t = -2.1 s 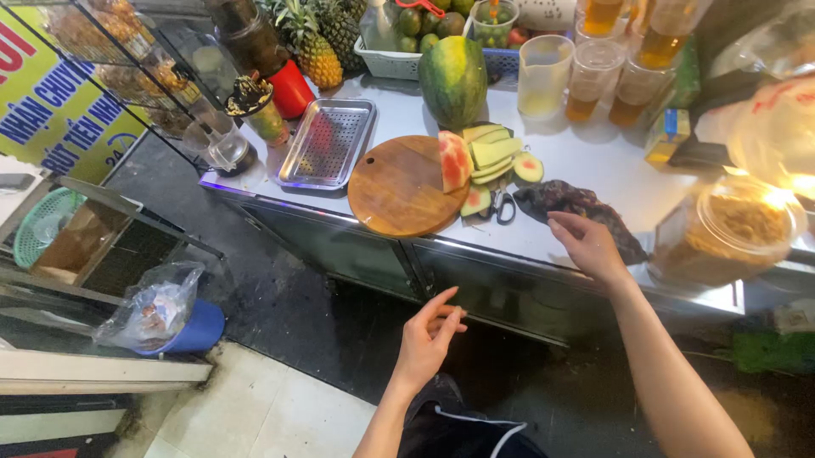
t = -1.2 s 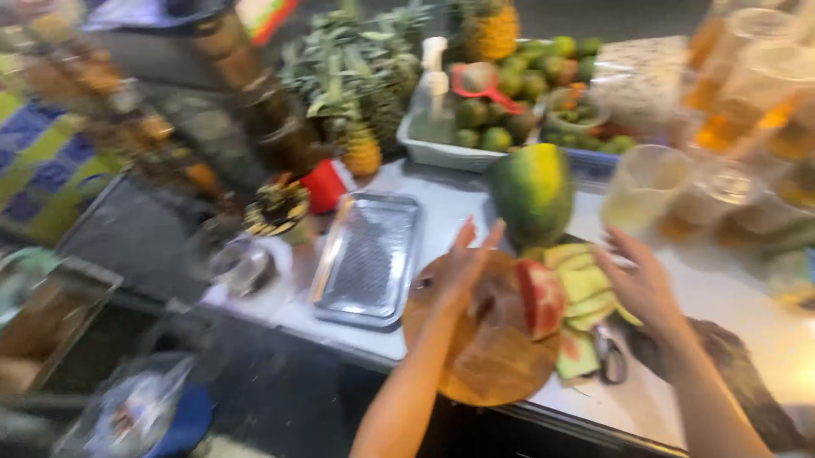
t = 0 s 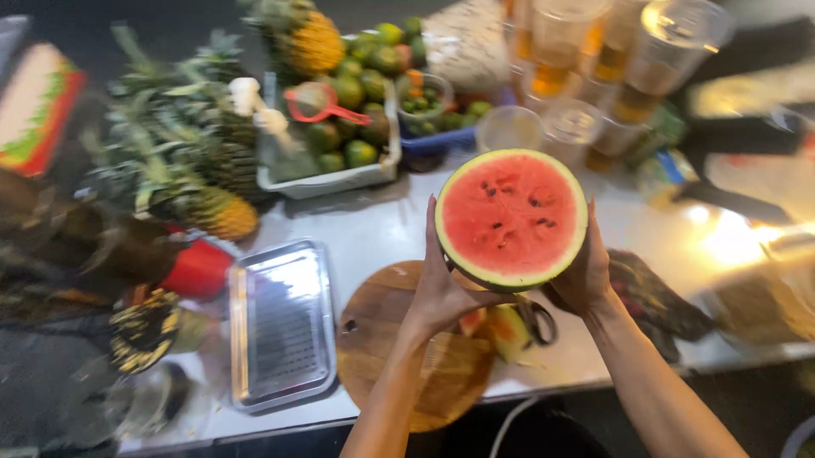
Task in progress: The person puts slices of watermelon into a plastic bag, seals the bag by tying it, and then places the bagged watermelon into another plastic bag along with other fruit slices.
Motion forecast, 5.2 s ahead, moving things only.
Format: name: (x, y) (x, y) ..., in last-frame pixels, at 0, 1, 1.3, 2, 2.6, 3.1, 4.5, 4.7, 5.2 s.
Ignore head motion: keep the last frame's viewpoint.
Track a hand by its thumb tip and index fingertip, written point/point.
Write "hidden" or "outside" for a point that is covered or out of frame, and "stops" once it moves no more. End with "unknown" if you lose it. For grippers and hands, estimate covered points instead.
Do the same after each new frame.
half watermelon: (512, 220) (600, 247) (598, 246) (587, 227) (607, 257) (603, 261) (672, 232) (672, 232) hidden
left hand: (512, 304)/(429, 198) (605, 249)/(553, 220) (620, 238)/(546, 219) (549, 202)/(530, 199) (550, 226)/(548, 214) (556, 239)/(549, 218) unknown
right hand: (591, 204)/(539, 186) (683, 229)/(631, 207) (669, 235)/(636, 214) (661, 218)/(626, 196) (679, 245)/(629, 225) (685, 251)/(635, 230) outside outside outside

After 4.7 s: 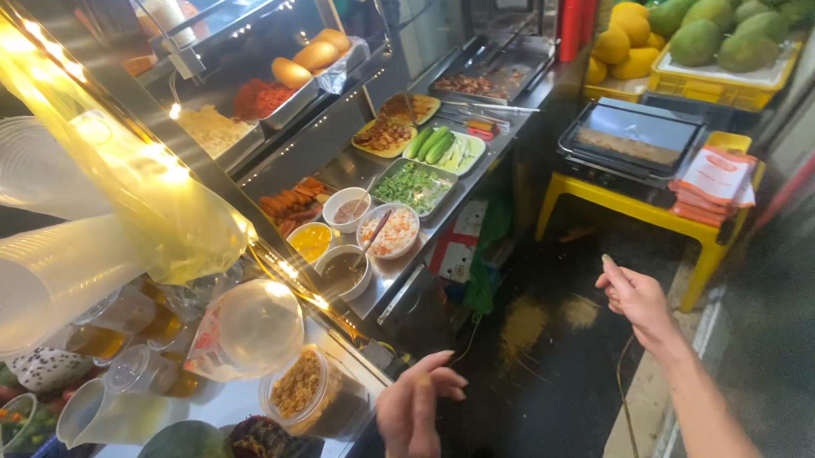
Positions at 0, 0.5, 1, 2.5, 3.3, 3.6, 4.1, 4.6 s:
clear plastic bag: hidden hidden hidden hidden (707, 23) (651, 78) (474, 179) outside
clear plastic bag: hidden hidden hidden hidden hidden (695, 119) (592, 119) (422, 325)
left hand: (412, 381)/(433, 357) (500, 208)/(514, 220) (526, 177)/(517, 172) (672, 61)/(673, 65) (699, 13)/(694, 21) (618, 55)/(623, 63) (441, 187)/(448, 187) outside
right hand: (604, 267)/(600, 289) (703, 135)/(692, 139) outside outside outside (706, 44)/(702, 42) (600, 89)/(599, 83) (439, 334)/(423, 340)

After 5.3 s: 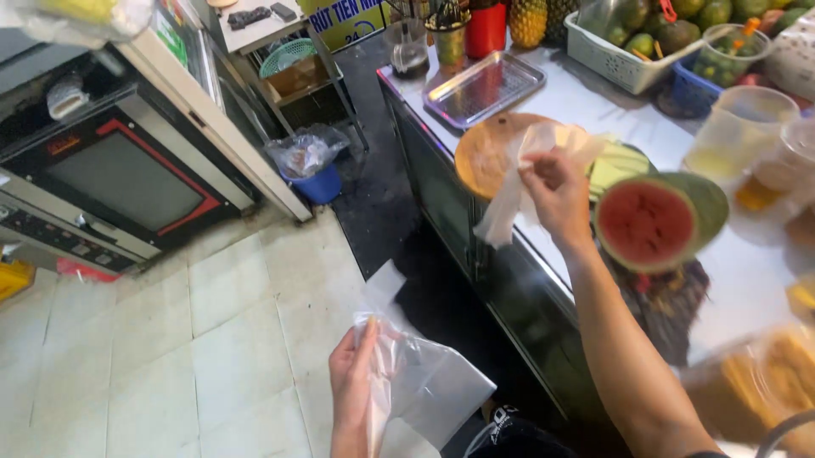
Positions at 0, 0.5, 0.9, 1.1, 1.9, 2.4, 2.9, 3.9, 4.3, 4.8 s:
clear plastic bag: (418, 375) (410, 191) (459, 79) (486, 79) (611, 242) (547, 286) (585, 289) (564, 256) (574, 287) (569, 263)
clear plastic bag: (528, 178) (585, 100) (607, 132) stops
left hand: (372, 324)/(385, 326) (387, 173)/(401, 167) (446, 78)/(475, 74) (476, 90)/(496, 89) (562, 195)/(561, 195) (557, 256)/(556, 259) (556, 245)/(558, 254) (557, 253)/(574, 257) (548, 259)/(539, 265) (570, 248)/(580, 250)
right hand: (527, 175)/(529, 163) (605, 86)/(614, 73) (466, 91)/(480, 67) (508, 113)/(519, 102) (630, 258)/(638, 253) (588, 303)/(615, 269) (678, 309)/(688, 285) (600, 265)/(641, 243) (614, 284)/(666, 275) (578, 271)/(598, 270)

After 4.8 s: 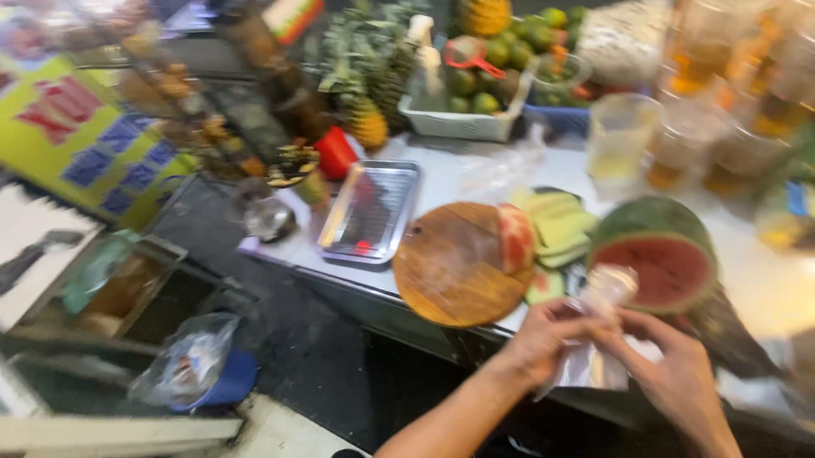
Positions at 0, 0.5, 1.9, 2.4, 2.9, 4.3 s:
half watermelon: (653, 254) (653, 254) (653, 254) (653, 254) (653, 254) (634, 252)
clear plastic bag: (595, 331) (606, 329) (608, 383) (639, 329) (631, 316) (636, 261)
left hand: (593, 320)/(596, 312) (574, 310)/(566, 295) (570, 313)/(596, 314) (549, 276)/(575, 272) (564, 263)/(575, 263) (551, 229)/(569, 234)
right hand: (611, 334)/(619, 317) (664, 327)/(669, 319) (657, 383)/(643, 359) (782, 342)/(694, 296) (761, 298)/(725, 278) (738, 250)/(709, 242)

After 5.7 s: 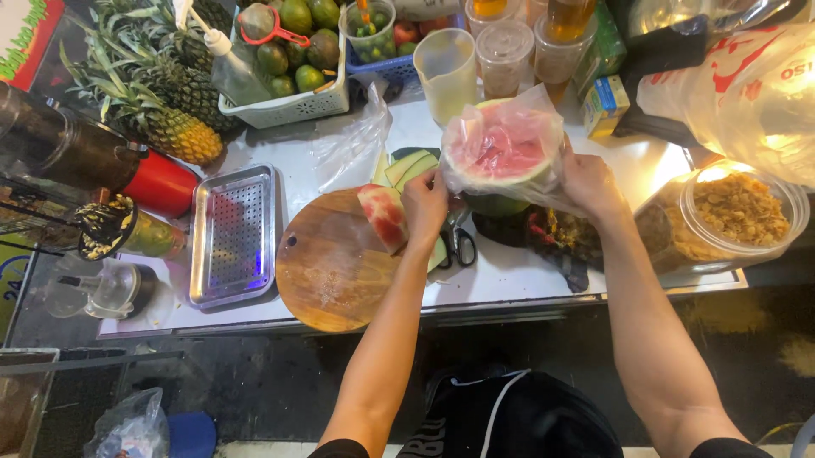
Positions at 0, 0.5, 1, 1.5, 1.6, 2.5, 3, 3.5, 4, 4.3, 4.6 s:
half watermelon: (502, 155) (510, 158) (504, 164) (504, 164) (502, 164) (522, 134) (544, 146) (511, 124) (512, 128) (504, 119) (486, 122)
clear plastic bag: (504, 153) (503, 164) (503, 171) (503, 172) (502, 172) (526, 143) (547, 157) (516, 140) (514, 143) (504, 130) (489, 135)
left hand: (444, 168)/(452, 179) (428, 170)/(446, 158) (447, 182)/(454, 182) (426, 156)/(436, 153) (431, 167)/(438, 166) (504, 190)/(463, 159) (503, 228)/(510, 203) (496, 148)/(458, 112) (497, 148)/(457, 134) (485, 151)/(460, 143) (492, 192)/(446, 144)
right hand: (567, 144)/(563, 174) (572, 158)/(561, 168) (572, 142)/(563, 162) (577, 143)/(564, 159) (575, 143)/(562, 160) (571, 159)/(562, 168) (587, 197)/(577, 194) (528, 219)/(515, 229) (553, 187)/(566, 176) (505, 216)/(537, 190) (495, 208)/(520, 185)

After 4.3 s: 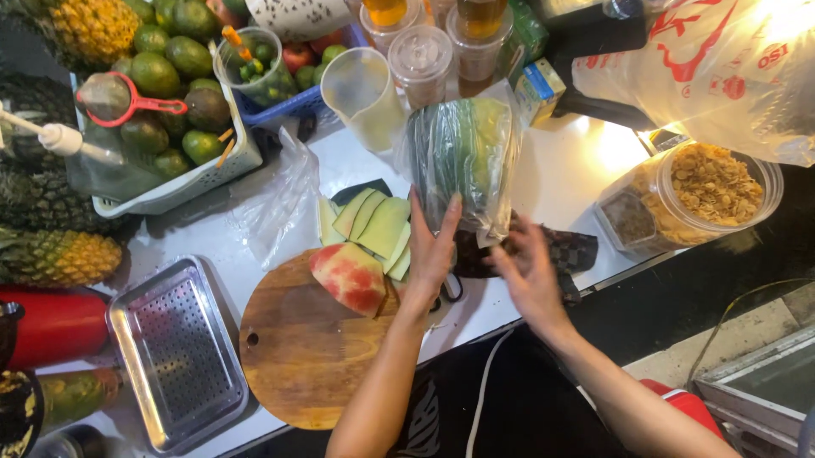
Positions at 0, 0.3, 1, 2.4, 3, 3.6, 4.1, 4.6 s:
half watermelon: (463, 158) (443, 163) (440, 164) (483, 210) stops
clear plastic bag: (465, 168) (449, 176) (446, 180) (482, 220) (507, 213) (485, 219) (492, 213) (480, 209)
left hand: (458, 204)/(414, 186) (473, 240)/(401, 195) (467, 255)/(401, 219) (448, 176)/(396, 102) (423, 219)/(431, 130) (466, 170)/(463, 183) (560, 107)/(544, 123) (493, 121)/(486, 137)
right hand: (492, 259)/(513, 217) (480, 255)/(501, 225) (505, 239)/(507, 231) (500, 176)/(489, 159) (566, 192)/(575, 185) (540, 208)/(538, 217) (505, 170)/(485, 176) (467, 178)/(466, 170)

